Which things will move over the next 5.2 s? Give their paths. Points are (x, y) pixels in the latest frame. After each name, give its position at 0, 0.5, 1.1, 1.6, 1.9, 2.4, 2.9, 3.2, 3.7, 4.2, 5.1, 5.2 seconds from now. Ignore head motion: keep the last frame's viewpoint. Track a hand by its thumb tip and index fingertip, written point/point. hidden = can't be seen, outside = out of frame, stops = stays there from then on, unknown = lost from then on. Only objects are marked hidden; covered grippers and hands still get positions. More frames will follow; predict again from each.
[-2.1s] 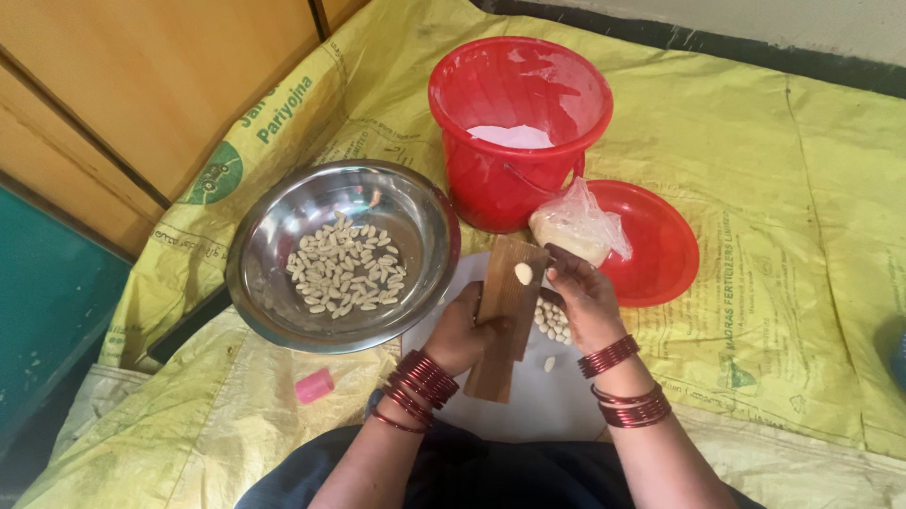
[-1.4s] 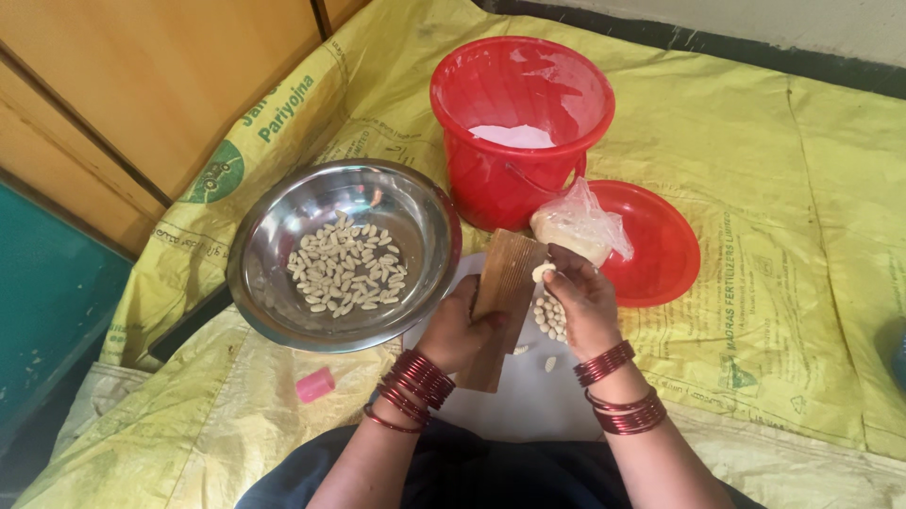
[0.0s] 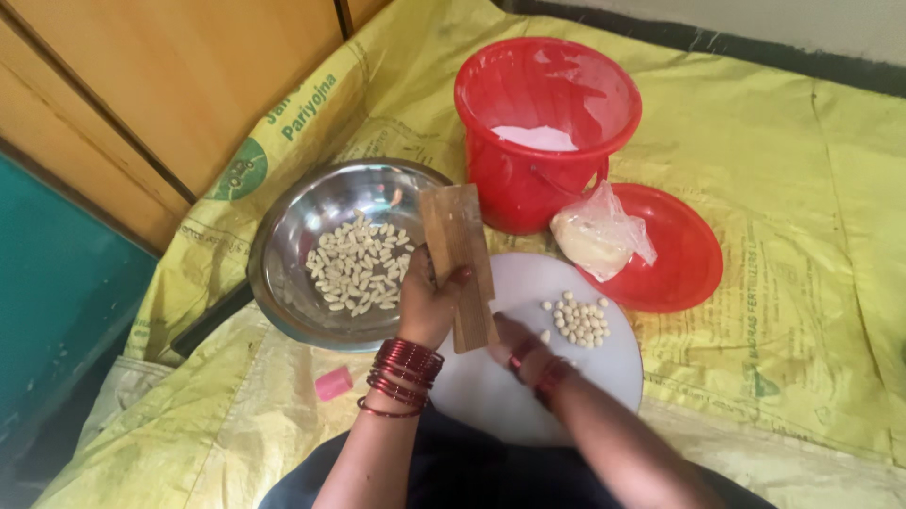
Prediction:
ridged wooden board: (460, 266) (508, 293) (530, 316) (535, 327) (537, 332) (535, 335) (531, 334) (528, 335) (515, 327) stops
small dough piece: hidden (557, 288) (537, 305) (542, 313) (548, 310) (551, 299) (554, 292) (552, 291) (567, 291) (559, 367) stops
small dough piece: hidden hidden hidden hidden hidden hidden hidden hidden hidden hidden (565, 284) (545, 304)
left hand: (465, 270)/(447, 248) (511, 295)/(498, 269) (525, 322)/(521, 283) (529, 334)/(531, 293) (528, 339)/(530, 299) (532, 340)/(532, 301) (530, 338)/(531, 299) (529, 338)/(527, 301) (513, 326)/(505, 296) stops
right hand: (478, 326)/(478, 323) (558, 298)/(559, 283) (537, 315)/(540, 300) (539, 319)/(589, 246) (545, 309)/(574, 263) (570, 284)/(576, 262) (555, 301)/(565, 287) (553, 302)/(564, 287) (566, 298)/(571, 292) (557, 330)/(569, 318) (570, 290)/(566, 279) (550, 311)/(548, 296)

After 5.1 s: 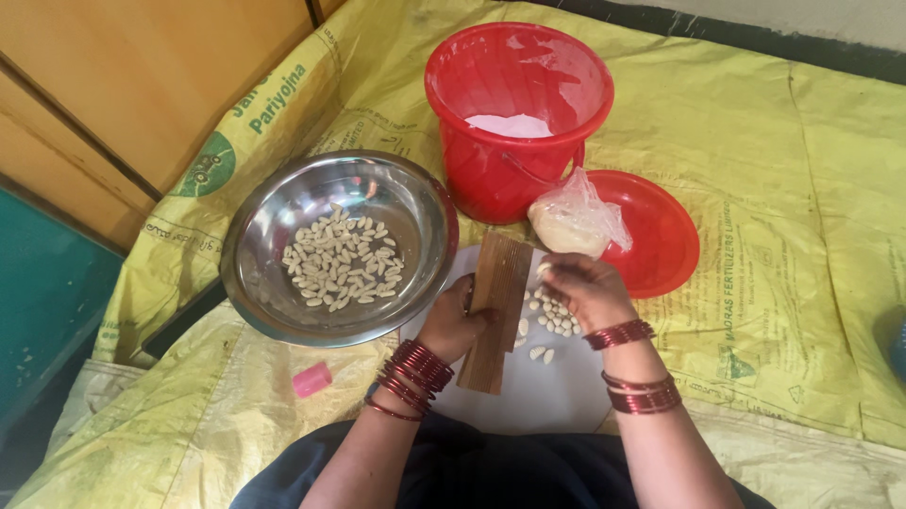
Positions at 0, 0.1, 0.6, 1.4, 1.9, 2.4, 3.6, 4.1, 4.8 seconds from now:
small dough piece: (544, 269) (523, 290) (505, 300) (518, 295) (537, 276) (503, 292) (503, 355) stops
small dough piece: hidden hidden hidden hidden hidden hidden hidden (537, 272) (508, 297)
left hand: (493, 313)/(486, 283) (495, 314)/(489, 282) (499, 317)/(496, 280) (508, 325)/(509, 278) (513, 328)/(513, 281) (503, 321)/(505, 284) (485, 306)/(475, 279) (488, 309)/(478, 281) (499, 320)/(496, 275)
right hand: (548, 275)/(544, 264) (528, 296)/(527, 282) (507, 306)/(511, 294) (517, 295)/(554, 244) (542, 270)/(554, 252) (508, 294)/(528, 263) (541, 322)/(543, 312) (536, 282)/(535, 270) (506, 306)/(554, 232)

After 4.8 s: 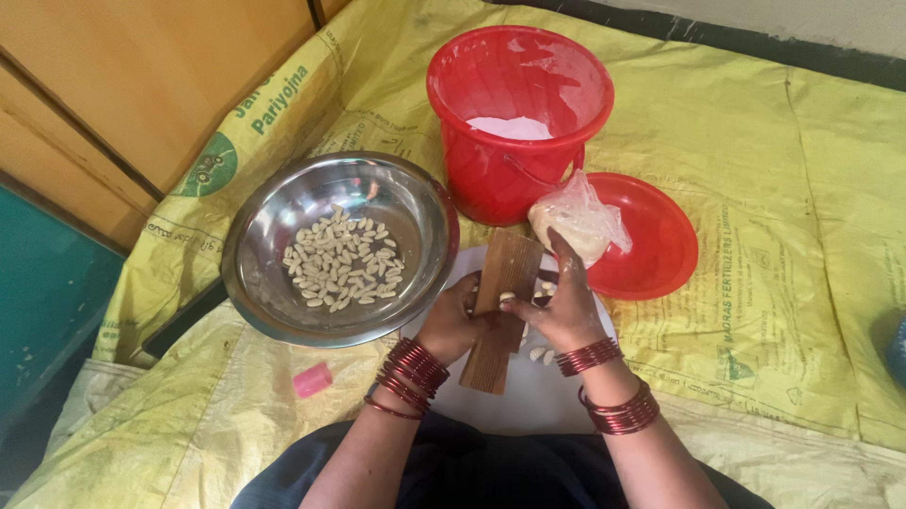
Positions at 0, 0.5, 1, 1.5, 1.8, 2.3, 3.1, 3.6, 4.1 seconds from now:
small dough piece: (507, 297) (519, 291) (533, 268) (537, 273) hidden hidden hidden hidden hidden
small dough piece: hidden hidden hidden hidden hidden hidden (535, 274) (504, 298) (511, 298)
right hand: (505, 306)/(552, 232) (519, 286)/(549, 249) (551, 259)/(546, 248) (536, 275)/(542, 266) (534, 318)/(536, 309) (540, 319)/(528, 304) (538, 277)/(536, 266) (509, 304)/(509, 294) (509, 307)/(552, 229)

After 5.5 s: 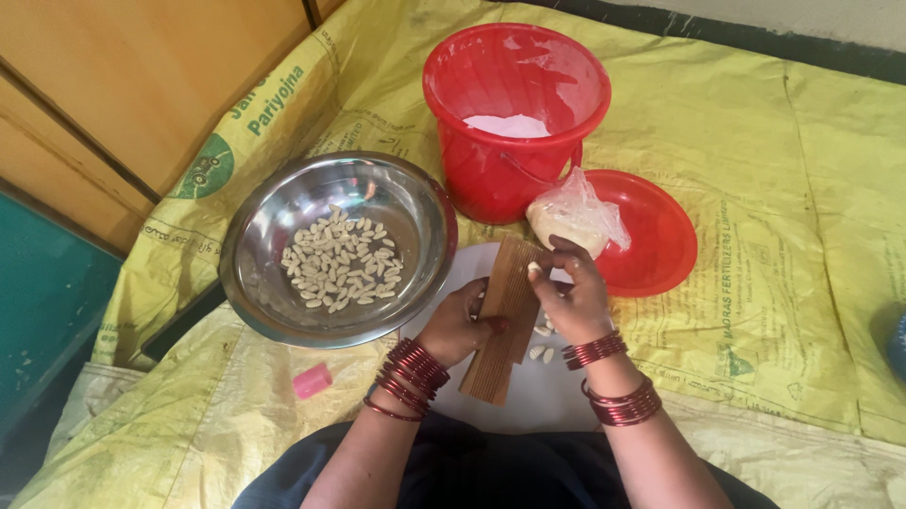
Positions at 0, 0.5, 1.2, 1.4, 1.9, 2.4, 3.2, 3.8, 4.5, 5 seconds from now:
small dough piece: hidden hidden hidden hidden (521, 277) (502, 295) (520, 283) (512, 274) (522, 274) (524, 267)
left hand: (503, 325)/(499, 284) (489, 313)/(481, 277) (491, 314)/(485, 279) (492, 314)/(486, 278) (492, 316)/(485, 278) (497, 315)/(493, 273) (509, 325)/(509, 279) (501, 320)/(498, 278) (495, 321)/(489, 284) (487, 317)/(477, 283)
right hand: (533, 272)/(539, 265) (545, 287)/(540, 285) (532, 316)/(524, 307) (532, 298)/(531, 286) (522, 284)/(524, 272) (504, 303)/(532, 254) (525, 271)/(547, 246) (518, 277)/(528, 247) (528, 272)/(529, 262) (525, 278)/(530, 270)

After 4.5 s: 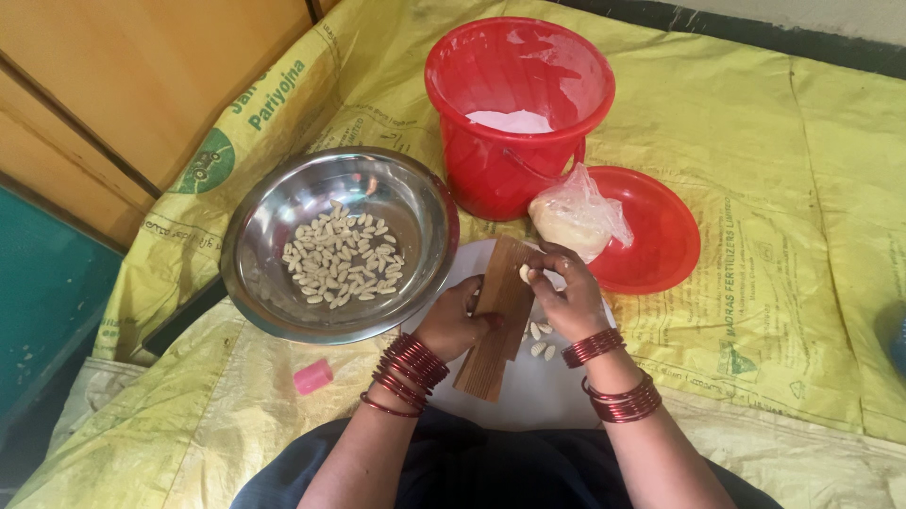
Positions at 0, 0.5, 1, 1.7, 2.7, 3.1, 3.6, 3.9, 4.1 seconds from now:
ridged wooden board: (498, 317) (489, 315) (486, 313) (488, 314) (503, 299) (508, 310) (510, 319) (505, 314) (502, 313)
small dough piece: hidden hidden hidden hidden (509, 287) (514, 291) (537, 269) (532, 262) (532, 260)
right hand: (531, 271)/(533, 261) (528, 277)/(534, 269) (528, 313)/(522, 294) (536, 298)/(531, 290) (506, 296)/(540, 239) (509, 296)/(552, 231) (543, 264)/(551, 249) (545, 255)/(555, 244) (525, 274)/(542, 249)

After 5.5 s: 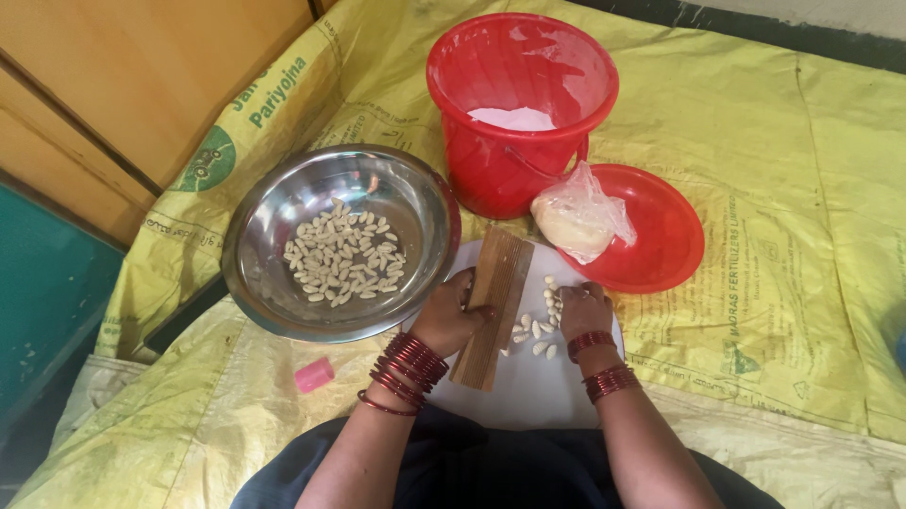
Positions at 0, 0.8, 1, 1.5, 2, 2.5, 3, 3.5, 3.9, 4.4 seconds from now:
ridged wooden board: (493, 308) (498, 306) (500, 304) (511, 312) (512, 319) (501, 309) (495, 302) stops
small dough piece: hidden (507, 292) (507, 290) (518, 293) (542, 262) (527, 262) (564, 276) hidden hidden hidden
left hand: (492, 311)/(485, 275) (497, 311)/(490, 271) (499, 312)/(494, 267) (509, 322)/(506, 275) (511, 324)/(510, 283) (503, 313)/(494, 273) (495, 304)/(482, 266) stops
right hand: (568, 304)/(564, 299) (509, 299)/(513, 288) (506, 296)/(527, 258) (516, 295)/(554, 239) (555, 251)/(551, 233) (540, 263)/(535, 254) (581, 246)/(551, 253) (522, 324)/(525, 330) (576, 302)/(570, 302) (583, 303)/(581, 295)

